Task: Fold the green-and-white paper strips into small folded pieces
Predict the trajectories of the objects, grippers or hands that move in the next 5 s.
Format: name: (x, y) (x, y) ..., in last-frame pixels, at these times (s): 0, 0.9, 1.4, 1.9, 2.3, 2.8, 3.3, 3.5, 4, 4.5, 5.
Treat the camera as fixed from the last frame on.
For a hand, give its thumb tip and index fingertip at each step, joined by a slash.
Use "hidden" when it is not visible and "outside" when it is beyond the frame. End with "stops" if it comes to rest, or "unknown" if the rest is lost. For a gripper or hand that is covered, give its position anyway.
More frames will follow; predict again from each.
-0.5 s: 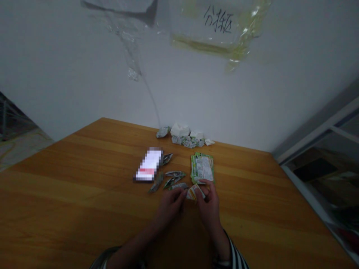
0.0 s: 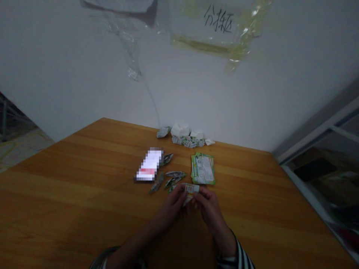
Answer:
green-and-white printed paper: (191, 192) (184, 200) (182, 192) (182, 196) (187, 193) (190, 194) (190, 191) (190, 191) (189, 193) stops
right hand: (193, 193)/(192, 193) (190, 202)/(190, 198) (190, 194)/(190, 182) (187, 195)/(188, 198) (188, 195)/(188, 192) (198, 190)/(196, 188) (194, 194)/(196, 192) (195, 194)/(196, 190) (196, 195)/(193, 193) (196, 195)/(191, 191) (194, 196)/(191, 199)

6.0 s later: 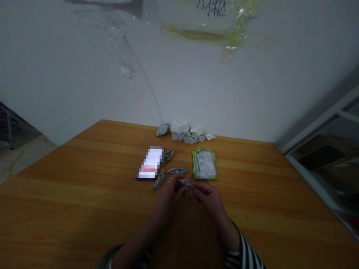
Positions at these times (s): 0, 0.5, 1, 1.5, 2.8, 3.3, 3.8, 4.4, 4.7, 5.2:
green-and-white printed paper: (188, 185) (187, 189) (189, 187) (189, 188) (187, 188) (187, 190) (186, 189) (189, 193) (192, 190) (194, 190)
left hand: (186, 189)/(188, 181) (186, 184)/(187, 194) (189, 189)/(190, 183) (184, 191)/(189, 188) (186, 184)/(189, 182) (185, 185)/(190, 184) (182, 196)/(188, 179) (188, 187)/(188, 193) (187, 188)/(191, 180) (190, 192)/(191, 181)
right hand: (193, 189)/(191, 186) (191, 194)/(190, 186) (192, 193)/(191, 186) (196, 191)/(190, 190) (189, 193)/(186, 181) (186, 193)/(183, 186) (186, 196)/(194, 177) (195, 189)/(191, 177) (195, 193)/(191, 178) (194, 201)/(192, 178)

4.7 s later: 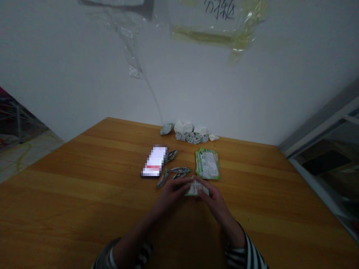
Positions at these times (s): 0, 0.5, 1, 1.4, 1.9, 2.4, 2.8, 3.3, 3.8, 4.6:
left hand: (191, 187)/(194, 179) (193, 191)/(194, 180) (190, 186)/(191, 183) (190, 188)/(193, 184) (189, 187)/(192, 179) (185, 189)/(190, 184) (190, 191)/(194, 187) (195, 192)/(195, 191) (192, 191)/(195, 188) (193, 190)/(197, 193)
right hand: (198, 191)/(194, 177) (197, 199)/(195, 177) (199, 187)/(196, 182) (196, 194)/(196, 182) (202, 188)/(202, 181) (201, 190)/(198, 186) (200, 190)/(197, 187) (197, 187)/(199, 191) (194, 190)/(194, 193) (197, 188)/(194, 191)

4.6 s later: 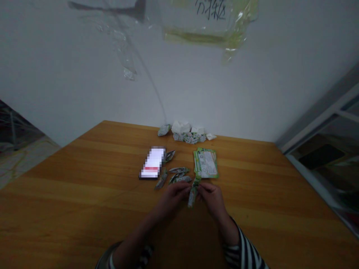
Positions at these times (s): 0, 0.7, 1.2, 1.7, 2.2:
green-and-white printed paper: (194, 191) (194, 193) (188, 186) (192, 188) (190, 189)
left hand: (192, 189)/(196, 192) (194, 189)/(199, 196) (187, 192)/(192, 183) (189, 189)/(195, 178) (190, 183)/(192, 178)
right hand: (195, 187)/(194, 190) (196, 186)/(193, 185) (192, 191)/(193, 178) (199, 190)/(193, 185) (192, 187)/(196, 185)

